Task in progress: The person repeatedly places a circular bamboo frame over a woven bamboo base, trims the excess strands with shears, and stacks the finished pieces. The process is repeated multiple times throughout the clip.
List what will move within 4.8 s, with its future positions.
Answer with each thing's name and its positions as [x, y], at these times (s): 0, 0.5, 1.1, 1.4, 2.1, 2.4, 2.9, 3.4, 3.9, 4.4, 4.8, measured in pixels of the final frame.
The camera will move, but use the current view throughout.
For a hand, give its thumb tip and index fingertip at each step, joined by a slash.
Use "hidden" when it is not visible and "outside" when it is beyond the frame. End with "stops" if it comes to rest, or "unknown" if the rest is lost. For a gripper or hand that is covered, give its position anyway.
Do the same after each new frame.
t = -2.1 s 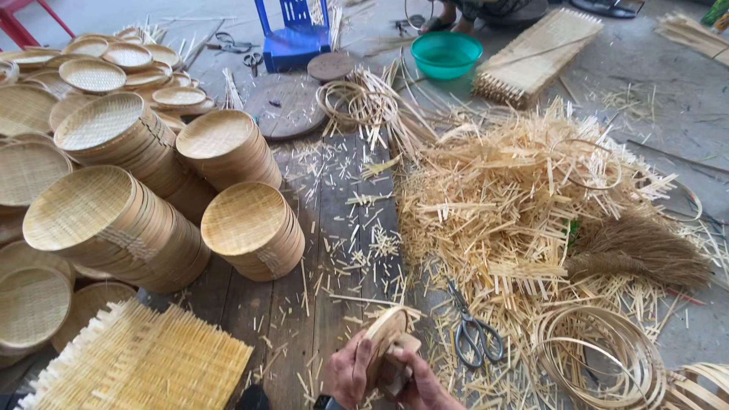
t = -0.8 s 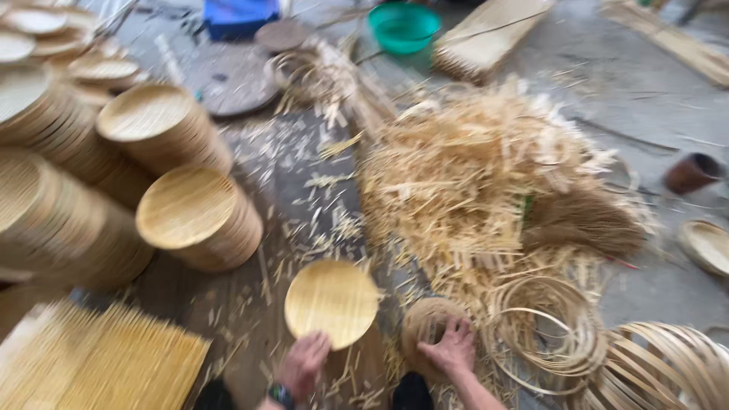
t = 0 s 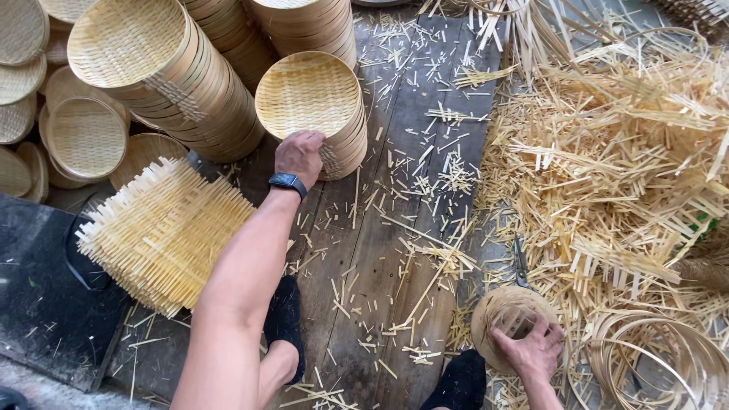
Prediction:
round woven bamboo tray: [308, 96] [307, 98] [308, 114] stops
round wooden mold with handle: [515, 328] [516, 325] [461, 293] [410, 293] [413, 277] [414, 278] [414, 276] [409, 277] [411, 279] hidden hidden
square woven bamboo mat: [188, 239] [188, 239] [188, 239] [188, 239] [231, 233] [250, 202] [262, 224] [282, 238] [290, 236] stops
woven bamboo mat with long fringe: hidden hidden hidden hidden hidden [200, 226] [200, 226] [200, 226] [225, 221] [382, 256] [411, 270]
left hand: [312, 144]/[321, 141] [311, 145]/[324, 139] [405, 253]/[399, 245] [372, 270]/[371, 267] [261, 271]/[254, 244] [240, 211]/[240, 208] [259, 228]/[250, 223] [263, 270]/[243, 271] [169, 239]/[174, 236] [324, 235]/[318, 232] [372, 265]/[362, 247]
right hand: [493, 333]/[540, 316] [493, 331]/[541, 314] [499, 298]/[480, 286] [447, 313]/[436, 316] [440, 329]/[438, 326] [440, 329]/[439, 326] [441, 328]/[440, 325] [437, 329]/[437, 325] [435, 332]/[435, 328] [474, 287]/[462, 277] [456, 283]/[460, 274]

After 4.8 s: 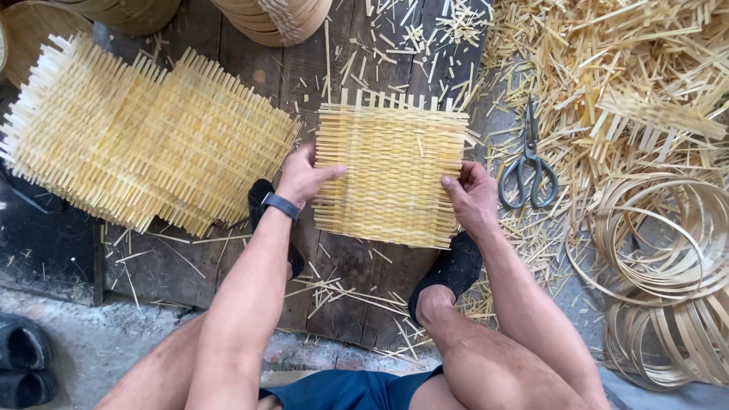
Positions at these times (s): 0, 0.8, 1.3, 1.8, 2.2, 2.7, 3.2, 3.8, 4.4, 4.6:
woven bamboo mat with long fringe: [390, 171] [384, 166] [417, 176] stops
thin bamboo hoop: hidden hidden [686, 244] [502, 188] [455, 131] [443, 156] [409, 169] [409, 158] [413, 166] [410, 169]
left hand: [341, 167]/[325, 146] [332, 171]/[318, 147] [369, 143]/[358, 140] [390, 118]/[401, 149] [336, 103]/[354, 137] [352, 108]/[371, 130] [358, 155]/[354, 146] [359, 150]/[353, 145] [364, 156]/[359, 154] [362, 158]/[356, 154]
right hand: [445, 177]/[450, 166] [552, 195]/[582, 188] [707, 283]/[717, 270] [699, 170]/[634, 166] [589, 191]/[547, 227] [547, 168]/[530, 151] [463, 167]/[469, 159] [462, 158]/[469, 151] [465, 170]/[471, 161] [461, 170]/[470, 158]

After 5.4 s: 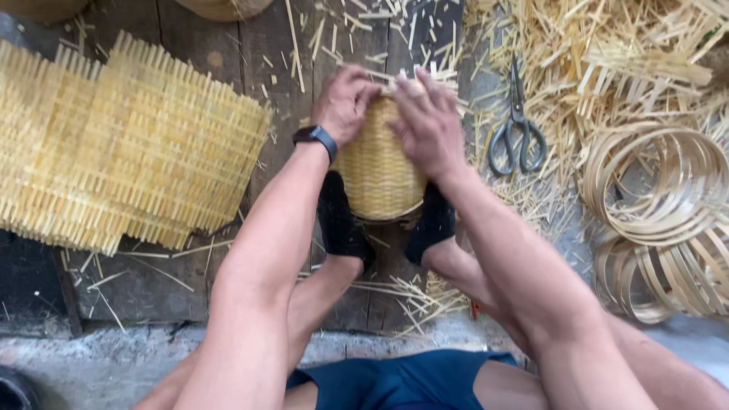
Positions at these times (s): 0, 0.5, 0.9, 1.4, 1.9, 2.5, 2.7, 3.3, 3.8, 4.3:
round wooden mold with handle: hidden hidden hidden hidden hidden [403, 178] [398, 190] [397, 164] [392, 173] [397, 179]
woven bamboo mat with long fringe: [379, 154] [383, 162] [393, 171] [393, 156] [393, 153] [396, 170] [390, 183] [392, 164] [389, 172] [391, 179]
thin bamboo hoop: [382, 151] [384, 161] [393, 168] [393, 160] [396, 155] [403, 178] [398, 190] [397, 166] [392, 173] [397, 179]
metal shears: [517, 125] [517, 125] [517, 125] [517, 125] [517, 125] [517, 125] [509, 146] [511, 195] [447, 156] [453, 154]
left hand: [379, 86]/[376, 90] [382, 90]/[375, 101] [351, 108]/[350, 121] [366, 104]/[348, 124] [387, 115]/[361, 118] [378, 227]/[379, 213] [422, 204]/[359, 179] [421, 191]/[392, 133] [426, 192]/[395, 138] [416, 208]/[413, 147]
right hand: [386, 130]/[388, 102] [406, 89]/[407, 103] [356, 100]/[383, 114] [364, 207]/[364, 146] [380, 213]/[365, 168] [522, 193]/[533, 180] [503, 189]/[531, 170] [498, 210]/[519, 212] [465, 175]/[487, 162] [480, 154]/[493, 152]

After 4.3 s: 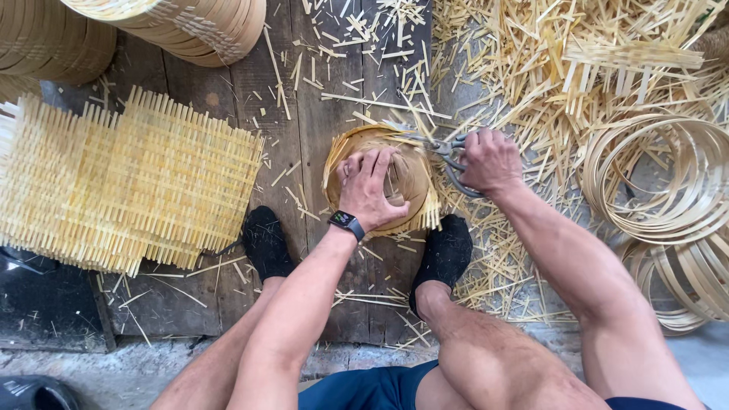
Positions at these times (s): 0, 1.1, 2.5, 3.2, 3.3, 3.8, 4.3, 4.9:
metal shears: [444, 151] [450, 145] [447, 142] [447, 143] [451, 142] [447, 139] [437, 138] [433, 146]
left hand: [402, 205]/[392, 148] [379, 197]/[384, 141] [380, 220]/[393, 145] [391, 207]/[375, 141] [388, 210]/[380, 142] [413, 190]/[382, 142] [406, 211]/[407, 162] [393, 223]/[410, 191]
right hand: [467, 149]/[480, 147] [470, 149]/[485, 140] [466, 147]/[479, 138] [471, 144]/[484, 144] [466, 150]/[487, 141] [460, 145]/[479, 134] [461, 147]/[475, 133] [455, 151]/[469, 136]

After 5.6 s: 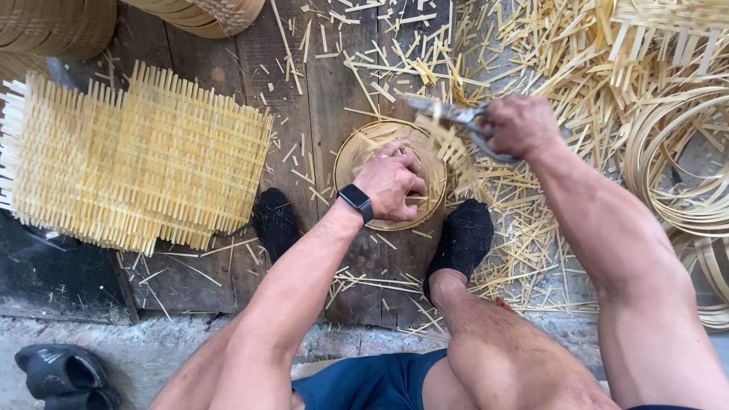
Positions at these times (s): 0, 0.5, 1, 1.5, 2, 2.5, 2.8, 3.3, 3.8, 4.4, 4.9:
round wooden mold with handle: [390, 174] [395, 165] [405, 168] [400, 160] [409, 147] [403, 141] [422, 142] [468, 136] [541, 147] [532, 162] [526, 163]
woven bamboo mat with long fringe: [390, 174] [395, 165] [405, 168] [400, 160] [410, 150] [403, 140] [410, 130] [396, 127] [378, 126] [368, 20] outside
thin bamboo hoop: [390, 174] [395, 165] [405, 168] [400, 160] [410, 150] [403, 140] [410, 130] [396, 127] [378, 126] [368, 20] outside
metal shears: [467, 117] [552, 100] stops
left hand: [414, 206]/[421, 194] [383, 113]/[373, 106] [412, 113]/[404, 109] [352, 150]/[344, 147] [361, 178]/[366, 175] [385, 189]/[386, 186] [372, 172]/[371, 146] [349, 117]/[360, 112] [378, 114]/[347, 97] [336, 115]/[353, 98] outside
right hand: [487, 125]/[504, 126] [527, 139]/[542, 126] [448, 142]/[454, 144] [446, 168]/[449, 171] [447, 179]/[443, 180] [438, 176]/[443, 180] [426, 168]/[454, 128] [514, 128]/[470, 117] [519, 157]/[578, 128] [512, 170]/[565, 141] [508, 171]/[560, 141]

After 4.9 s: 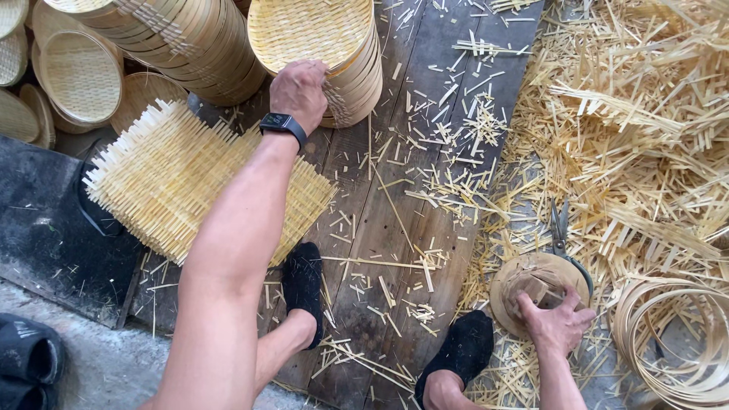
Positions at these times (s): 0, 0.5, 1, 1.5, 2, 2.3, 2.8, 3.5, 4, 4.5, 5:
round wooden mold with handle: [539, 296] [516, 271] [432, 244] [437, 248] [436, 246] [434, 245] [467, 241] hidden hidden hidden hidden
square woven bamboo mat: [273, 199] [273, 199] [273, 199] [273, 199] [273, 199] [283, 183] [366, 207] [440, 237] [479, 260] stops
woven bamboo mat with long fringe: [310, 25] [316, 47] stops
thin bamboo hoop: [310, 25] [316, 47] stops
thin bamboo hoop: hidden hidden hidden hidden hidden hidden hidden hidden [724, 352] outside [540, 258]
left hand: [312, 75]/[325, 74] [426, 191]/[419, 173] [410, 241]/[425, 230] [315, 208]/[318, 185] [287, 216]/[244, 208] [270, 221]/[252, 233] [311, 239]/[314, 227] [375, 234]/[372, 226] [353, 219]/[335, 200] [432, 209]/[430, 192] [460, 192]/[456, 220]
right hand: [521, 298]/[571, 288] [548, 281]/[540, 259] [463, 263]/[450, 265] [479, 286]/[459, 292] [479, 286]/[460, 294] [477, 283]/[458, 291] [522, 270]/[490, 258] [477, 251]/[498, 236] [650, 370]/[664, 368] outside [660, 222]/[640, 254]

